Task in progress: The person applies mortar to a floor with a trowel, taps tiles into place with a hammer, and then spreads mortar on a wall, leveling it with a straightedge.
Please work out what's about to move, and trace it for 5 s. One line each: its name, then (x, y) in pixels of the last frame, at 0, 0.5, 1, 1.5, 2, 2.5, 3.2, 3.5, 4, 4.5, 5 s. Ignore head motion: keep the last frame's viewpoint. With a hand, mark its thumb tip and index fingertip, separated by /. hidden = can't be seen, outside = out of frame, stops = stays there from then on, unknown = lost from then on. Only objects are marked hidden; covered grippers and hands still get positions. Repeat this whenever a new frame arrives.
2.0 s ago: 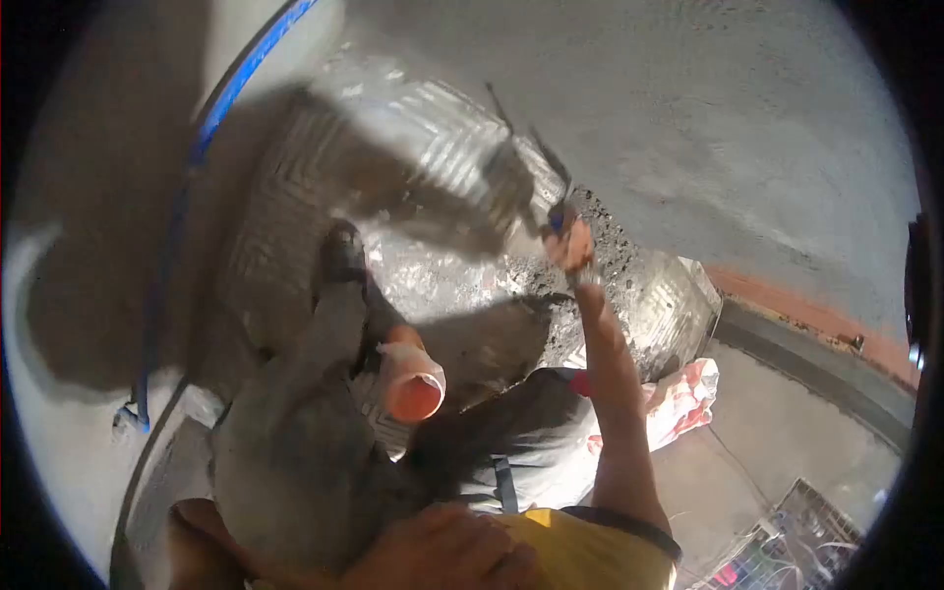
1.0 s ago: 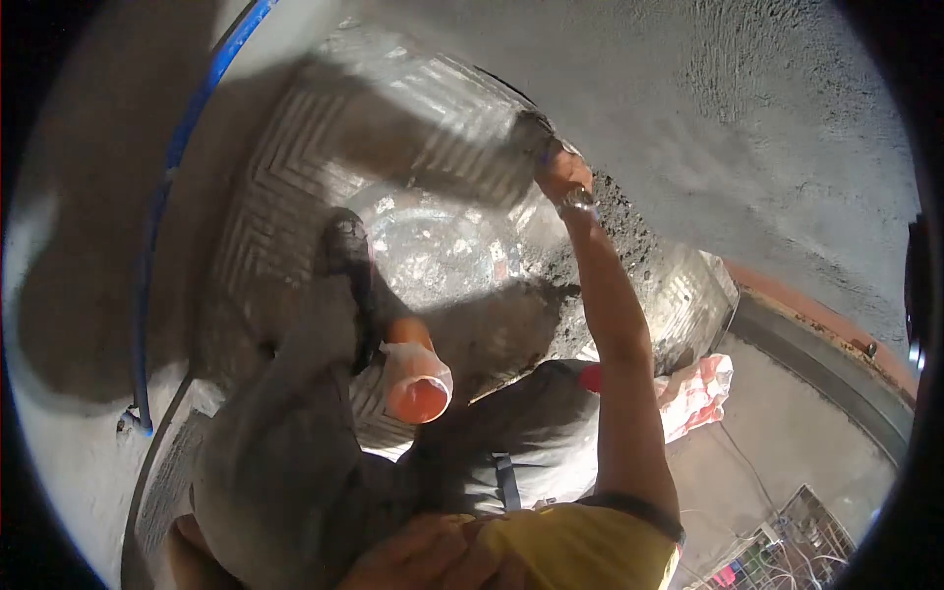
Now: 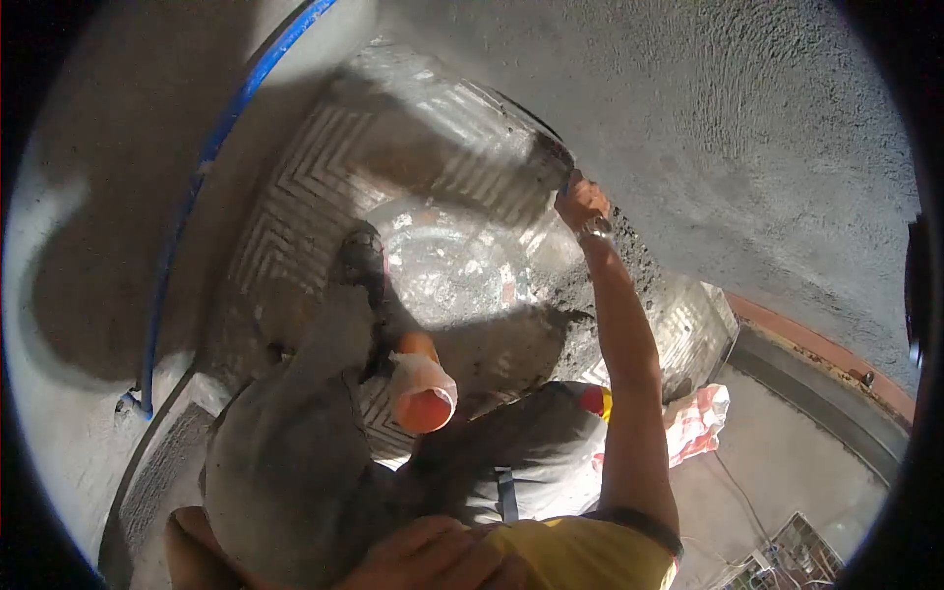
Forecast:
pointed trowel with blue handle: (568, 159) (547, 149) (578, 184) (460, 197) (508, 245) (509, 247) (422, 178) (406, 173) (393, 161) (408, 150) (413, 165)
left hand: outside/(514, 571) outside/(516, 581) outside/(497, 582) outside outside outside outside outside outside/(563, 588) outside outside
right hand: (563, 196)/(571, 186) (548, 190)/(553, 184) (567, 214)/(572, 203) (433, 235)/(435, 224) (481, 248)/(482, 247) (492, 271)/(497, 258) (413, 204)/(413, 196) (423, 207)/(418, 201) (416, 197)/(415, 187) (398, 183)/(403, 182) (403, 194)/(404, 185)

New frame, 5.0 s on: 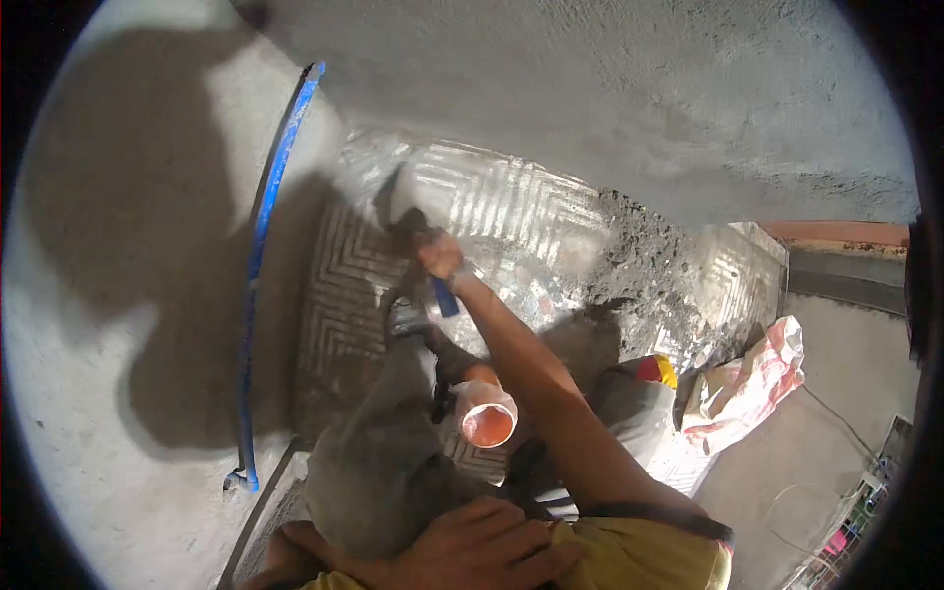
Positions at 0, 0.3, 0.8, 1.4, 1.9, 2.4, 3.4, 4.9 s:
pointed trowel with blue handle: (420, 227) (405, 231) (413, 227) (417, 218) (426, 221) (452, 244) (438, 213) (441, 207)
right hand: (421, 254)/(421, 246) (409, 255)/(410, 251) (417, 259)/(422, 256) (419, 259)/(417, 247) (430, 251)/(432, 241) (460, 267)/(464, 271) (435, 252)/(429, 238) (450, 238)/(443, 229)

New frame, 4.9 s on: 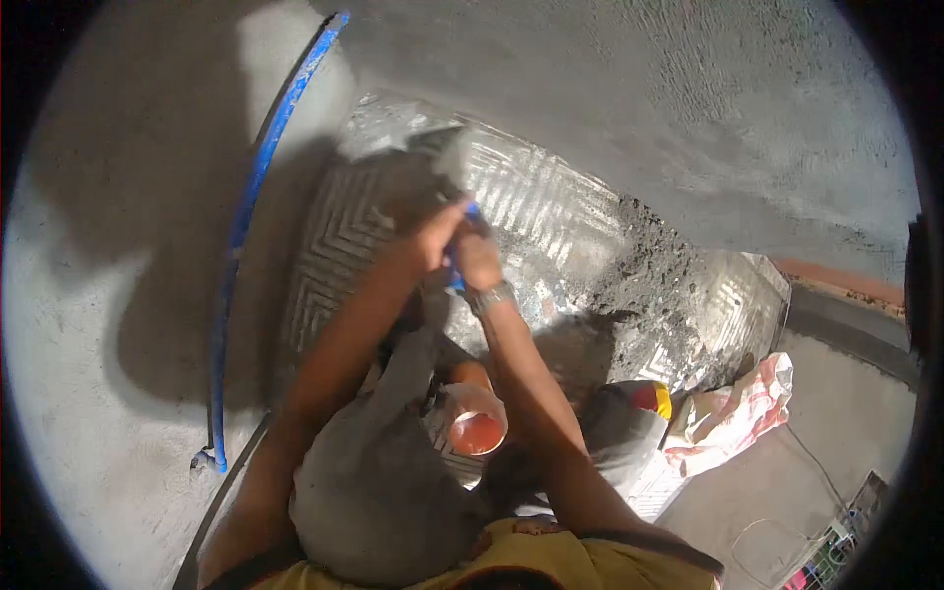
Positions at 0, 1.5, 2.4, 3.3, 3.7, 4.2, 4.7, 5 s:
pointed trowel with blue handle: (456, 189) (452, 197) (490, 197) (515, 200) (531, 214) (387, 203) (386, 169) (376, 181)
left hand: (461, 207)/(463, 203) (469, 239)/(465, 203) (488, 204)/(499, 214) (515, 202)/(524, 218) (536, 225)/(539, 238) (391, 208)/(415, 213) (379, 180)/(405, 188) (378, 188)/(400, 196)
right hand: (461, 224)/(454, 213) (454, 247)/(455, 226) (472, 246)/(482, 220) (487, 255)/(493, 228) (520, 253)/(516, 242) (408, 236)/(402, 222) (392, 199)/(400, 186) (388, 214)/(392, 199)

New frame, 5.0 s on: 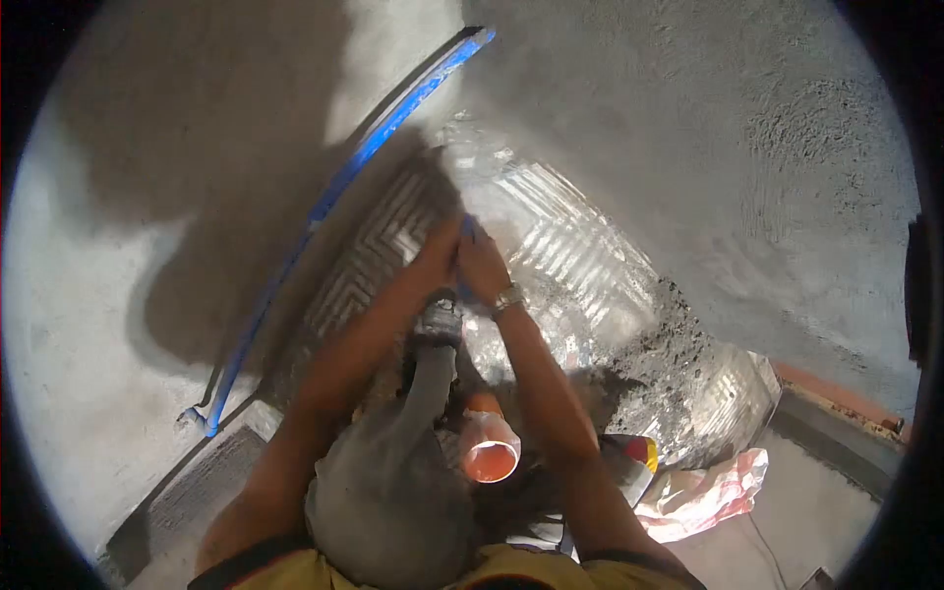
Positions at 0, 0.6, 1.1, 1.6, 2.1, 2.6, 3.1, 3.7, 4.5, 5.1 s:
pointed trowel with blue handle: (462, 201) (502, 180) (535, 203) (461, 232) (462, 247) (520, 277) (572, 316) (553, 285) (556, 323) (566, 326)
left hand: (465, 209)/(481, 223) (509, 220)/(514, 218) (542, 221)/(552, 238) (465, 248)/(483, 256) (480, 257)/(490, 270) (523, 311)/(527, 293) (557, 351)/(573, 327) (564, 307)/(565, 316) (561, 341)/(559, 346) (552, 361)/(552, 370)
right hand: (464, 236)/(468, 222) (501, 232)/(502, 212) (538, 258)/(538, 244) (462, 273)/(468, 256) (469, 281)/(483, 262) (507, 309)/(516, 293) (555, 349)/(557, 339) (541, 330)/(557, 308) (545, 353)/(550, 342) (544, 371)/(555, 358)

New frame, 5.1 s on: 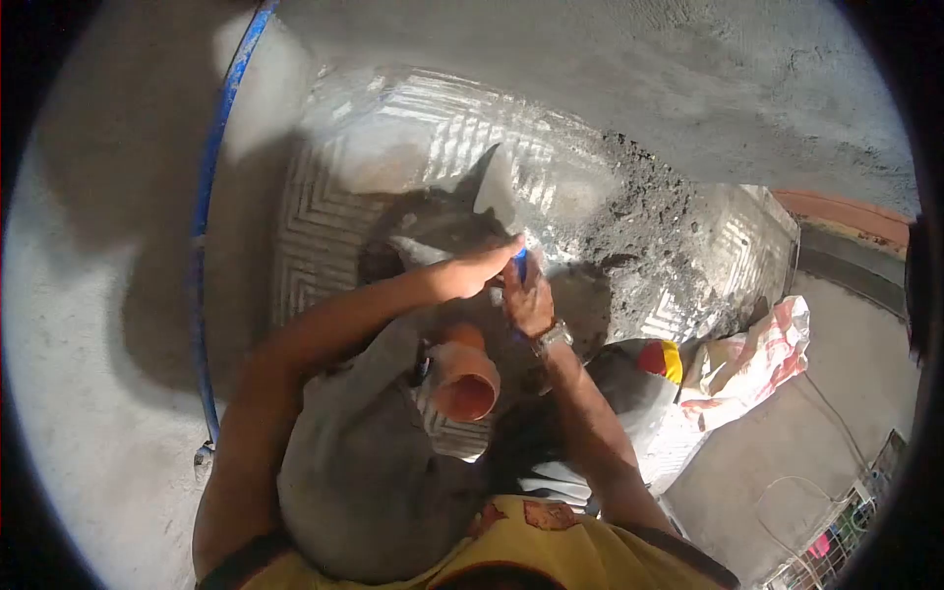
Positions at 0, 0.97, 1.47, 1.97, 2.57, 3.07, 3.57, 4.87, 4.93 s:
pointed trowel with blue handle: (504, 221) (491, 251) (474, 212) (452, 258) (468, 240) (477, 210) (492, 198) (498, 254) (508, 231)
left hand: (503, 265)/(511, 274) (513, 252)/(528, 276) (488, 236)/(502, 271) (479, 247)/(493, 277) (489, 243)/(505, 273) (491, 213)/(509, 249) (504, 221)/(517, 263) (522, 250)/(532, 286) (524, 235)/(534, 270)
right hand: (495, 279)/(506, 261) (514, 292)/(510, 278) (491, 276)/(492, 254) (473, 294)/(477, 269) (481, 286)/(485, 266) (495, 258)/(496, 238) (517, 267)/(513, 248) (530, 284)/(535, 266) (531, 270)/(534, 252)

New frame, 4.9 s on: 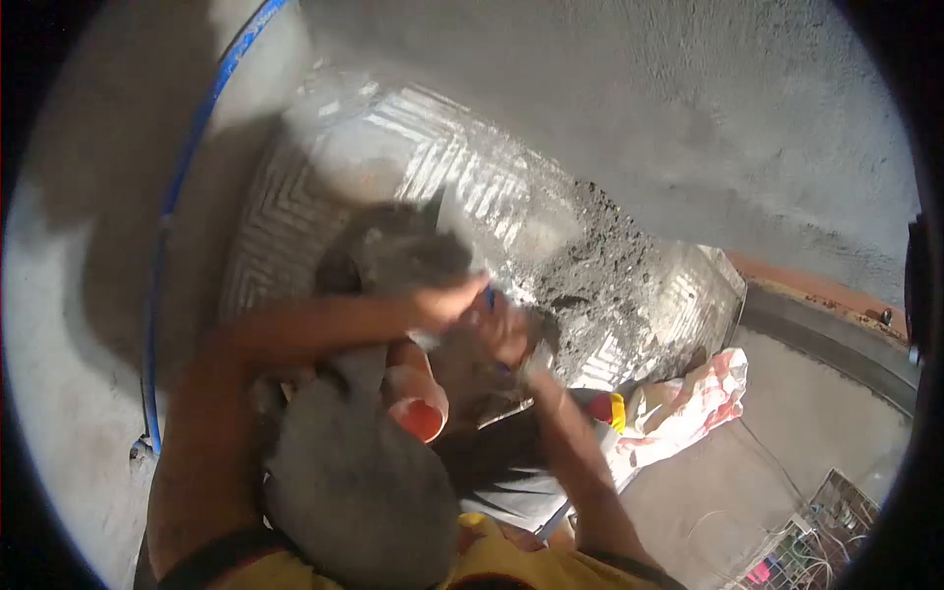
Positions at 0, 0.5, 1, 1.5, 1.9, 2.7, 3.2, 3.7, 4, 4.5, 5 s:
pointed trowel with blue handle: (470, 261) (489, 204) (484, 253) (447, 207) (497, 218) (430, 172) (390, 175) (414, 193) (366, 164) (400, 183) (425, 200)
left hand: (487, 268)/(491, 302) (503, 232)/(506, 269) (497, 271)/(505, 302) (473, 204)/(483, 225) (508, 221)/(515, 246) (441, 186)/(451, 203) (403, 199)/(414, 192) (417, 196)/(431, 205) (385, 184)/(403, 188) (415, 191)/(427, 210) (435, 205)/(447, 221)
right hand: (487, 301)/(493, 284) (497, 281)/(495, 261) (502, 308)/(503, 289) (463, 255)/(468, 226) (490, 259)/(495, 242) (418, 246)/(425, 230) (393, 250)/(391, 227) (398, 251)/(399, 222) (379, 243)/(379, 224) (392, 250)/(397, 247) (412, 254)/(410, 234)

